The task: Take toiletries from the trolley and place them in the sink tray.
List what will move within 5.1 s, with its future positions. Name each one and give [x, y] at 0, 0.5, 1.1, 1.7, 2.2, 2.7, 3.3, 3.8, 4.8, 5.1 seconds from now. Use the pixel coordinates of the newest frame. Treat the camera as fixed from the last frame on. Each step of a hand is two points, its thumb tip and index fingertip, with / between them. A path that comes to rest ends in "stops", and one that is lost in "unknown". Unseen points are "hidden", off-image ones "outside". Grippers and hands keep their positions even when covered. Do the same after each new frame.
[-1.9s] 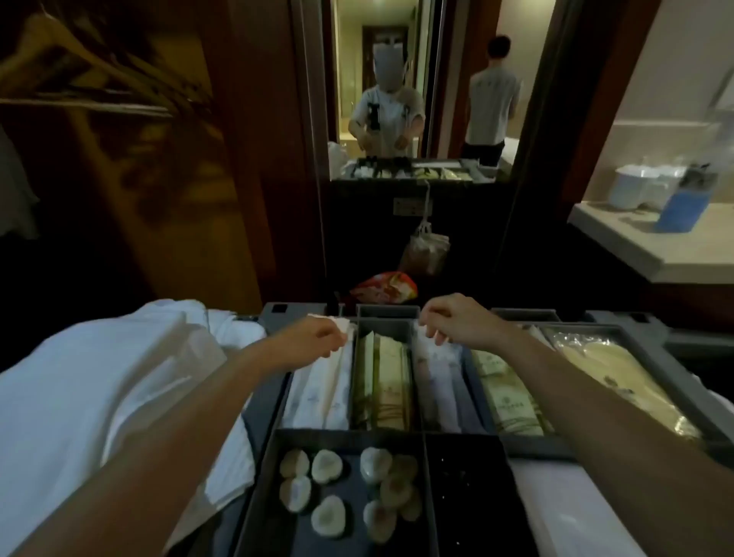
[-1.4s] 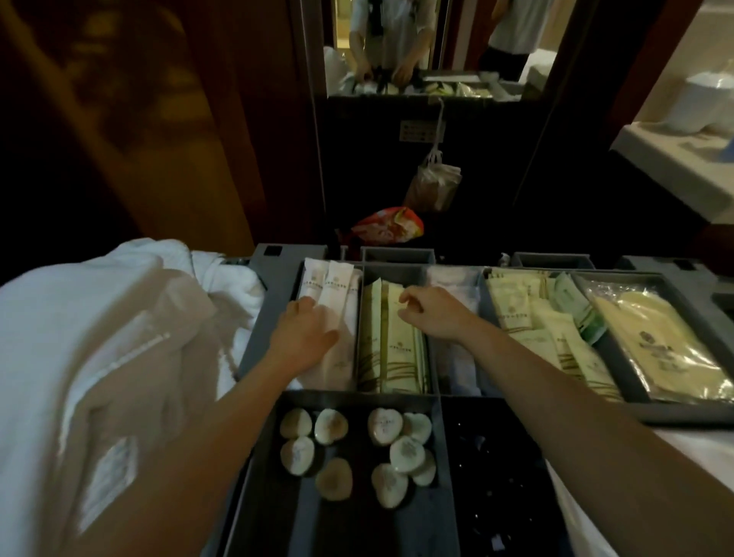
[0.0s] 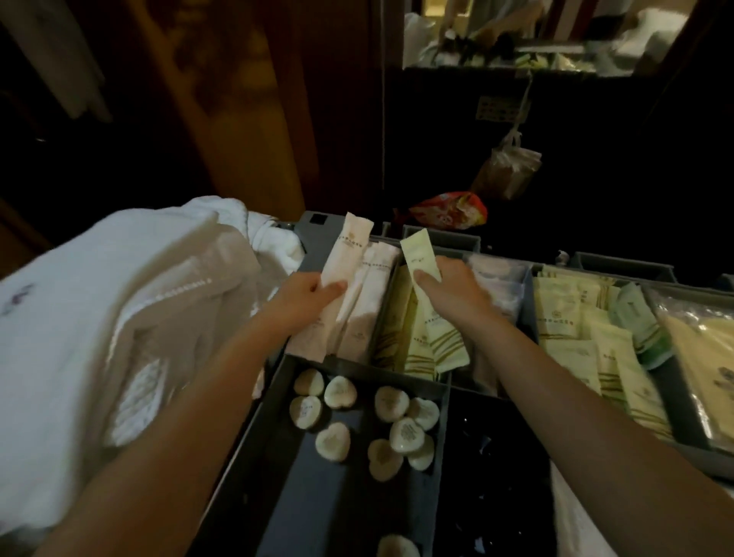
long white toothbrush packet: [331, 287] [212, 427] hidden hidden hidden hidden hidden hidden hidden hidden
long pale green striped packet: [435, 301] [329, 371] outside hidden hidden hidden hidden hidden hidden hidden
left hand: [341, 280]/[334, 297] [223, 413]/[225, 428] unknown
right hand: [415, 266]/[414, 273] [283, 324]/[271, 329] unknown

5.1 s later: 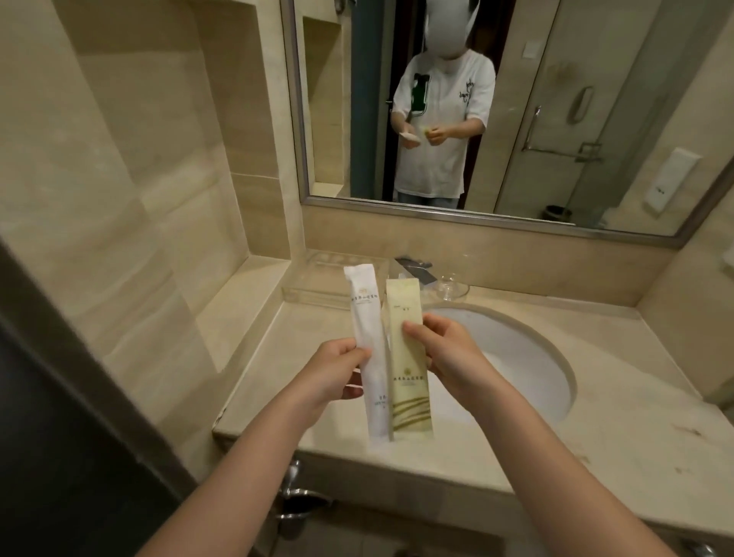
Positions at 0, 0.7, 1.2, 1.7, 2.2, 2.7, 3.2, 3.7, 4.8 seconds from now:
long white toothbrush packet: [372, 353] [382, 282] [370, 276] [370, 269] [363, 283] [363, 299] [347, 303] [330, 306] [319, 319]
long pale green striped packet: [408, 357] [391, 290] [382, 286] [384, 281] [377, 293] [379, 307] [363, 307] [381, 298] [358, 324]
clear acrylic drawer tray: [330, 284] [330, 284] [330, 284] [336, 286] [325, 311] [322, 322] stops
left hand: [367, 349]/[380, 358] [393, 290]/[395, 286] [347, 293]/[352, 302] [331, 287]/[339, 293] [319, 323]/[325, 324] [316, 328]/[320, 337] [342, 296]/[347, 292] [311, 301]/[313, 297] [326, 328]/[321, 318]
right hand: [404, 321]/[392, 322] [386, 271]/[390, 270] [375, 273]/[370, 273] [377, 271]/[372, 268] [368, 284]/[364, 279] [369, 297]/[364, 293] [352, 298]/[343, 294] [361, 298]/[357, 298] [356, 328]/[355, 331]

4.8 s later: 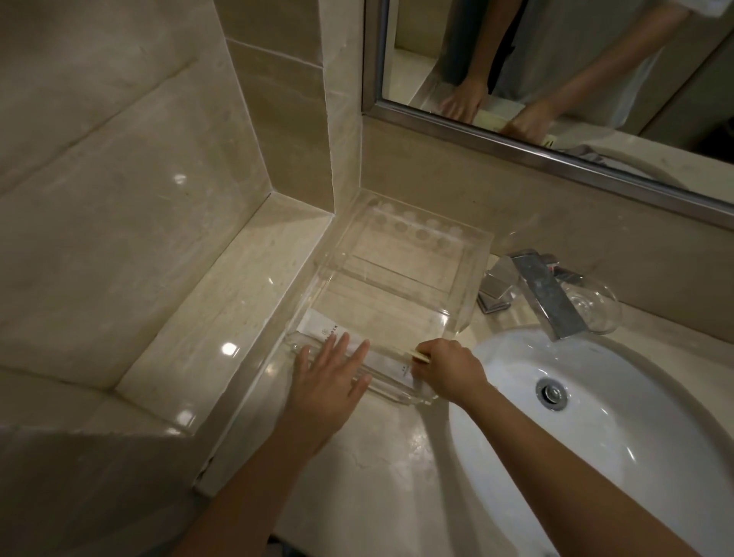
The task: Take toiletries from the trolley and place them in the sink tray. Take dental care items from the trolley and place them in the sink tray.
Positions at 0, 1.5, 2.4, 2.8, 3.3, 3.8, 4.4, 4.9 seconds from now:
long pale green striped packet: [422, 357] [368, 322] [360, 341] [360, 341] [360, 341] hidden hidden hidden
left hand: [370, 372]/[365, 335] [340, 308]/[333, 289] [340, 366]/[338, 363] outside unknown
right hand: [417, 365]/[415, 372] [410, 344]/[393, 319] [417, 356]/[404, 343] [365, 525]/[346, 499] outside unknown

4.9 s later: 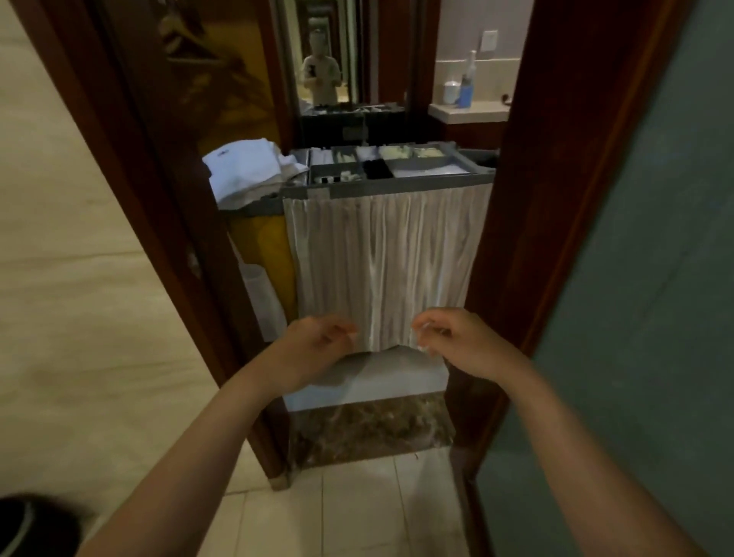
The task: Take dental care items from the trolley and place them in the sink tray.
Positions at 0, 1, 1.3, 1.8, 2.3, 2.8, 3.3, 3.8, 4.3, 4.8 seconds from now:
frosted packet with blue razor: hidden hidden hidden hidden hidden [366, 156] [365, 157] [362, 145] [341, 146] [338, 151]
left hand: [357, 333]/[364, 337] [323, 179]/[329, 178] [335, 172]/[340, 172] [354, 147]/[358, 149] [346, 135]/[349, 139] [354, 154]/[352, 153] [350, 156]/[349, 155] [354, 143]/[355, 145] [341, 149]/[339, 151] [339, 152]/[336, 157]
right hand: [417, 329]/[405, 332] [368, 184]/[363, 183] [368, 177]/[364, 177] [385, 150]/[381, 150] [374, 143]/[372, 146] [366, 159]/[367, 153] [363, 160]/[363, 149] [365, 141]/[366, 131] [366, 146]/[364, 143] [361, 160]/[363, 153]

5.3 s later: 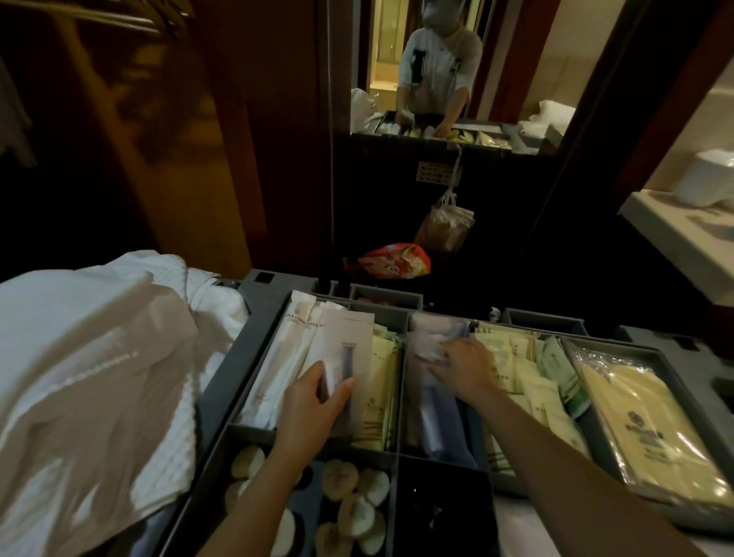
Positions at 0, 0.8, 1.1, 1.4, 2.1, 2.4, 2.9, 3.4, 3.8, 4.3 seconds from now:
frosted packet with blue razor: [345, 370] [333, 382] [303, 443] outside hidden hidden hidden hidden hidden hidden
frosted packet with red nail file: [434, 347] [427, 367] [399, 431] outside hidden hidden hidden hidden hidden hidden
left hand: [350, 377]/[336, 390] [335, 384]/[317, 402] [296, 445]/[278, 461] outside unknown
right hand: [421, 354]/[437, 357] [414, 356]/[409, 364] [380, 420]/[386, 434] outside unknown

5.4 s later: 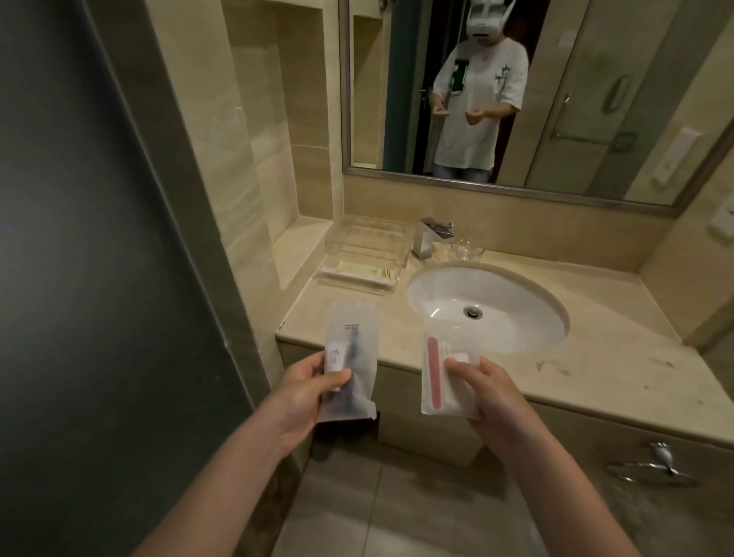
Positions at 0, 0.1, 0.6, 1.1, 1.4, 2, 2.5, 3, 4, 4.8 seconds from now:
frosted packet with blue razor: [349, 362] [347, 344] [346, 279] [353, 256] [357, 247] [343, 258] [337, 256] stops
frosted packet with red nail file: [450, 374] [430, 352] [380, 278] [371, 260] [373, 253] [371, 260] [383, 273] [382, 275] [361, 262] [365, 263]
left hand: [352, 373]/[357, 356] [350, 353]/[353, 338] [347, 286]/[349, 276] [359, 261]/[357, 255] [358, 263]/[360, 267] [338, 257]/[337, 266] [334, 258]/[332, 264] [331, 258]/[323, 260] [346, 267]/[343, 260] [346, 268]/[345, 259]
right hand: [444, 360]/[434, 359] [426, 344]/[419, 343] [377, 272]/[373, 271] [370, 256]/[363, 254] [372, 252]/[366, 252] [370, 256]/[367, 255] [382, 270]/[380, 271] [382, 271]/[381, 272] [365, 267]/[362, 261] [372, 262]/[367, 260]

